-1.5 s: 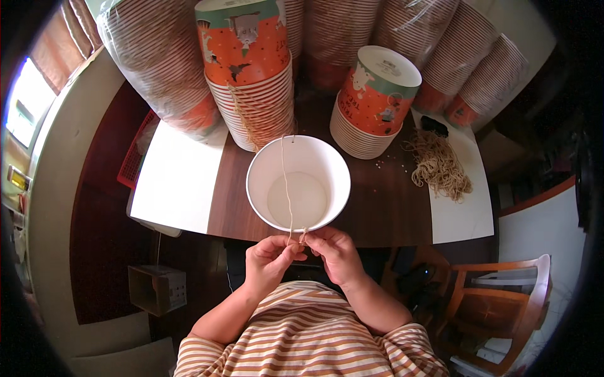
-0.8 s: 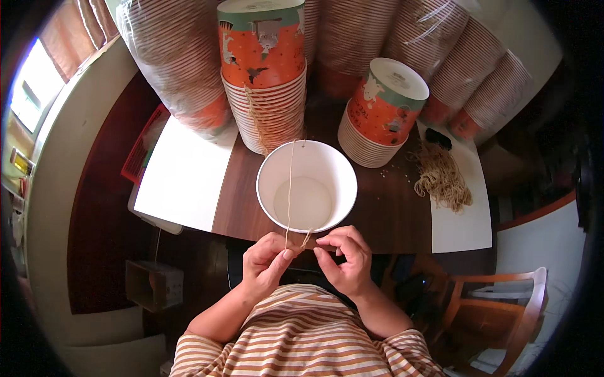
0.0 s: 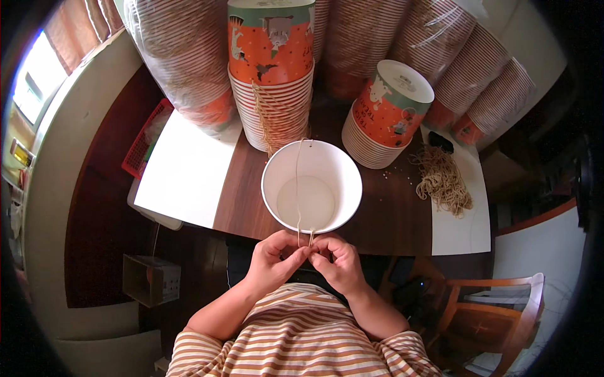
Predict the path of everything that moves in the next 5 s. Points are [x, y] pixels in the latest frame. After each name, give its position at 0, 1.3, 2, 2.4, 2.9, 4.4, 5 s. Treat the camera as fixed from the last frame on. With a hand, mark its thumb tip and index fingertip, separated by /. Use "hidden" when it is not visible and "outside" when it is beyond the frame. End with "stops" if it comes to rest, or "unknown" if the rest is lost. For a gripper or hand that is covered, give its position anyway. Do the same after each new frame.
orange and green paper bucket: [311, 188] [311, 188] [311, 188] [311, 188] [311, 188] [311, 188] [300, 208]
piece of tan twine: [299, 213] [298, 215] [298, 217] [297, 214] [294, 213] [264, 239] [289, 205]
left hand: [304, 249]/[306, 245] [302, 246]/[303, 247] [299, 257]/[299, 252] [293, 249]/[294, 246] [292, 242]/[290, 241] [261, 211]/[271, 224] [262, 216]/[268, 234]
right hand: [311, 255]/[310, 252] [320, 258]/[322, 253] [334, 247]/[335, 239] [326, 238]/[326, 234] [311, 245]/[308, 234] [300, 299]/[299, 293] [313, 200]/[328, 203]

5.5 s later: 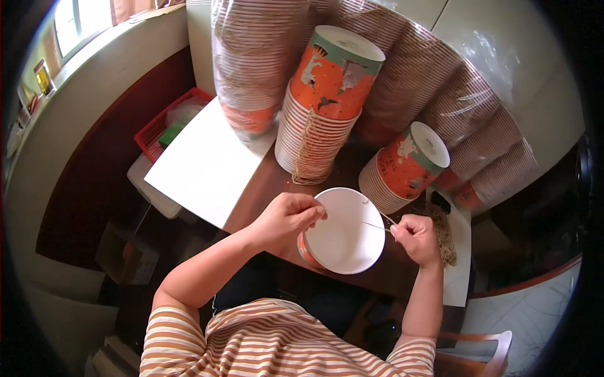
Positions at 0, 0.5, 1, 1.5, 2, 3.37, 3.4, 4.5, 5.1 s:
orange and green paper bucket: [343, 231] [360, 220] stops
piece of tan twine: [374, 225] [381, 222] [364, 221] [379, 229] [369, 237] [354, 250] [354, 250] [375, 233] [361, 234]
left hand: [323, 211]/[323, 220] [371, 215]/[367, 223] [339, 216]/[337, 227] [371, 233]/[371, 233] [346, 240]/[348, 248] [350, 248]/[347, 253] [350, 249]/[347, 253] [363, 237]/[370, 232] [345, 241]/[360, 232]
right hand: [392, 228]/[399, 238] [369, 232]/[374, 198] [387, 226]/[387, 225] [387, 230]/[387, 228] [389, 239]/[389, 236] [361, 250]/[363, 246] [361, 250]/[363, 246] [377, 235]/[382, 228] [365, 240]/[368, 235]

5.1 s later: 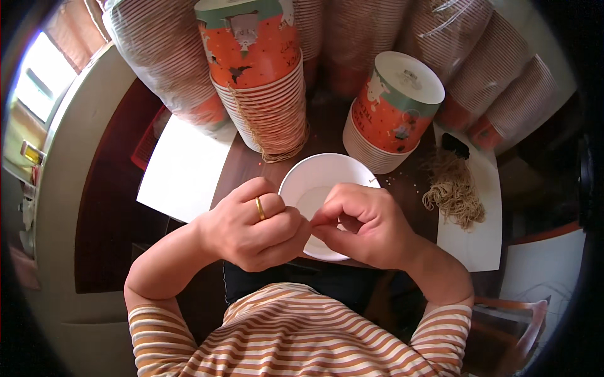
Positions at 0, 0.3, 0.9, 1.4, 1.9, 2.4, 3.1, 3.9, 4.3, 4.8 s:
orange and green paper bucket: [323, 193] [323, 193] [328, 203] [329, 201] [331, 200] [330, 200] [319, 199] [318, 196] [319, 196] [315, 206]
piece of tan twine: [311, 225] [301, 223] [291, 232] [290, 232] [285, 235] [306, 236] [310, 234] [297, 218] [299, 233] [304, 242]
left hand: [294, 235]/[304, 224] [283, 232]/[286, 219] [273, 241]/[274, 230] [277, 243]/[277, 233] [279, 244]/[280, 233] [277, 245]/[277, 248] [277, 232]/[282, 237] [303, 235]/[312, 234] [289, 229]/[297, 229] [283, 259]/[278, 257]
right hand: [317, 233]/[318, 227] [312, 226]/[310, 222] [299, 227]/[300, 228] [298, 229]/[299, 229] [294, 231]/[293, 229] [306, 263]/[303, 224] [338, 237]/[332, 229] [299, 217]/[293, 209] [311, 238]/[305, 229] [304, 263]/[303, 262]

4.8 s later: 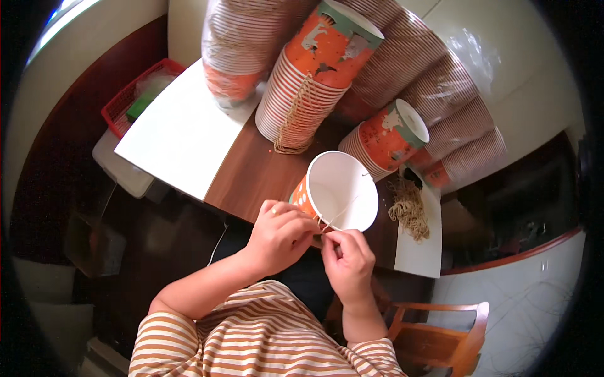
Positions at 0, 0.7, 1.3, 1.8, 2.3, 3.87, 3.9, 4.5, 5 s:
orange and green paper bucket: [338, 192] [321, 187] [304, 181] [313, 185] [317, 184] [302, 174] stops
piece of tan twine: [335, 218] [307, 215] [307, 212] [315, 212] [317, 205] [286, 209] [286, 208] [278, 187] [278, 186]
left hand: [311, 234]/[314, 228] [291, 225]/[288, 223] [298, 233]/[298, 230] [309, 240]/[314, 231] [301, 241]/[303, 236] [292, 248]/[288, 251] [290, 247]/[286, 249] [299, 237]/[307, 226] [298, 236]/[305, 229]
right hand: [327, 238]/[331, 236] [303, 234]/[303, 223] [317, 231]/[311, 227] [325, 238]/[319, 233] [318, 233]/[311, 228] [324, 216]/[318, 216] [323, 215]/[317, 215] [313, 219]/[306, 215] [310, 216]/[306, 212]

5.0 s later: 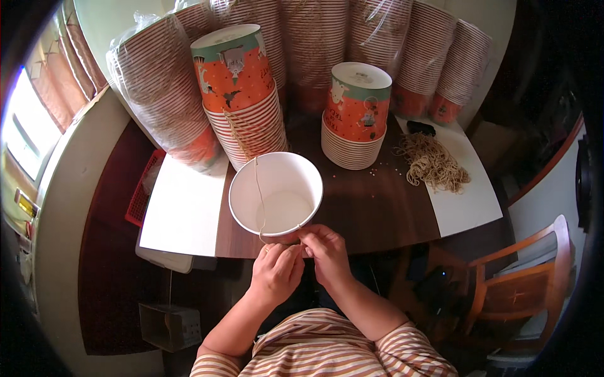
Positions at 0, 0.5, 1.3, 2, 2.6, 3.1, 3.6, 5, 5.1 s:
orange and green paper bucket: [276, 195] [276, 187] [290, 188] [335, 168] [335, 128] [262, 22] [229, 64] stops
piece of tan twine: [263, 217] [264, 213] [281, 220] [318, 190] [232, 119] stops
left hand: [299, 255]/[300, 247] [293, 254]/[296, 248] [250, 184]/[242, 175] [307, 216]/[306, 194] [341, 243]/[336, 213] [266, 213]/[256, 189] [270, 187]/[261, 168] [272, 191]/[265, 177] [271, 191]/[264, 177]
right hand: [304, 232]/[298, 229] [292, 224]/[288, 227] [342, 194]/[336, 194] [389, 182]/[392, 174] [391, 168]/[398, 162] [322, 11]/[315, 1] [258, 28]/[252, 25] [272, 64]/[265, 49] [277, 86]/[275, 79]

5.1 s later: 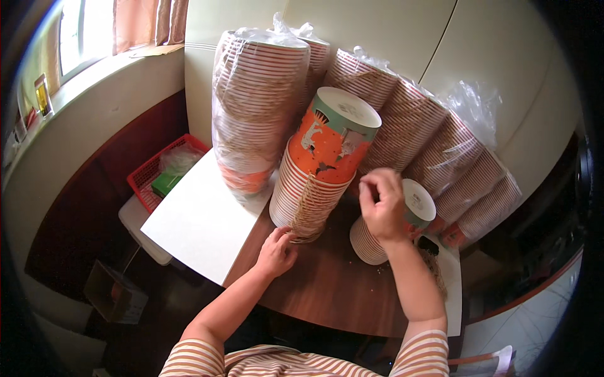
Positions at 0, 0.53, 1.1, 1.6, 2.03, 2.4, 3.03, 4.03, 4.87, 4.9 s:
orange and green paper bucket: [412, 211] [402, 216] [402, 217] [421, 206] [428, 206] [425, 205] [436, 204] [372, 279] [343, 282] [343, 282]
orange and green paper bucket: hidden hidden hidden [399, 238] [403, 238] [400, 235] [403, 236] [404, 221] stops
left hand: [295, 250]/[296, 236] [292, 249]/[294, 240] [295, 250]/[294, 247] [294, 250]/[293, 244] [372, 246]/[370, 242] [394, 228]/[395, 232] [396, 226]/[396, 232] [340, 275]/[340, 261] [302, 279]/[299, 261] [300, 280]/[298, 262]
right hand: [365, 185]/[368, 180] [417, 221]/[425, 210] [416, 218]/[423, 212] [440, 205]/[447, 199] [446, 203]/[452, 201] [445, 195]/[449, 194] [452, 190]/[457, 190] [388, 299]/[381, 289] [412, 284]/[413, 281] [409, 283]/[411, 279]

